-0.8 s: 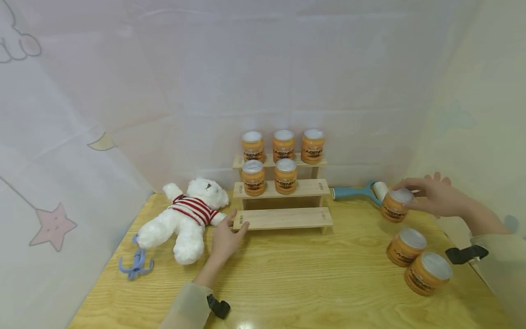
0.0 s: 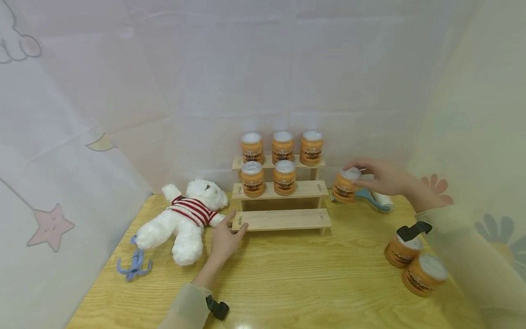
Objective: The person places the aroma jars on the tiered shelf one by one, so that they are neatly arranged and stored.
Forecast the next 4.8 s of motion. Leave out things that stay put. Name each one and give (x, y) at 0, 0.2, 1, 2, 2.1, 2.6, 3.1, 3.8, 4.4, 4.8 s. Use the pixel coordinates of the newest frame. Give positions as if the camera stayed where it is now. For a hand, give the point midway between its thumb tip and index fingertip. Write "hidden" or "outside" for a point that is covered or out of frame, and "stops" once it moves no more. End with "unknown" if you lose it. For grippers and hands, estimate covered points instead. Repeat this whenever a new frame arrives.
orange aroma jar with white lid: (346, 185) (335, 182) (315, 178) stops
orange aroma jar with white lid: (403, 249) (403, 249) (403, 249) (403, 249) (403, 249) (403, 249) (403, 249) (403, 249) (402, 248) (394, 236)
right hand: (340, 177) (329, 176) (308, 172) (311, 171) (311, 171) (341, 169) (384, 191) (398, 235) (393, 239) (386, 226)

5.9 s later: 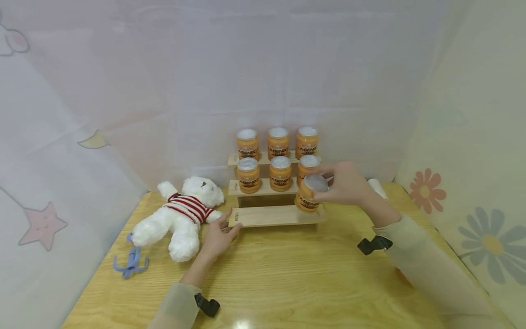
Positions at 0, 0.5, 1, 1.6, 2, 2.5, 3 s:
orange aroma jar with white lid: (311, 194) (279, 195) (260, 200) (248, 206) stops
right hand: (303, 184) (270, 188) (249, 194) (236, 201) (235, 200) (243, 198) (269, 175)

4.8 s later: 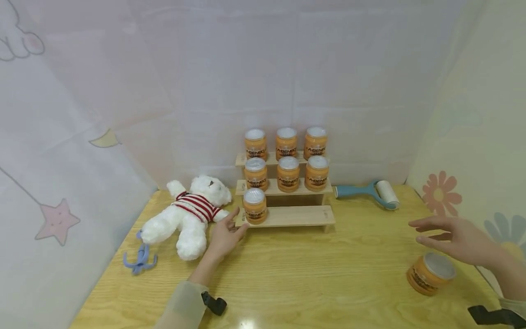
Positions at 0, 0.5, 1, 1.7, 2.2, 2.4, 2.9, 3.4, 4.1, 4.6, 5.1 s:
orange aroma jar with white lid: (431, 274) (431, 274) (429, 273) (400, 246) (369, 221) (362, 214) (346, 209) (333, 208) (309, 205) (294, 206) (289, 206)
right hand: (407, 231) (413, 256) (420, 265) (393, 242) (365, 211) (358, 205) (341, 200) (328, 200) (303, 199) (287, 201) (282, 201)

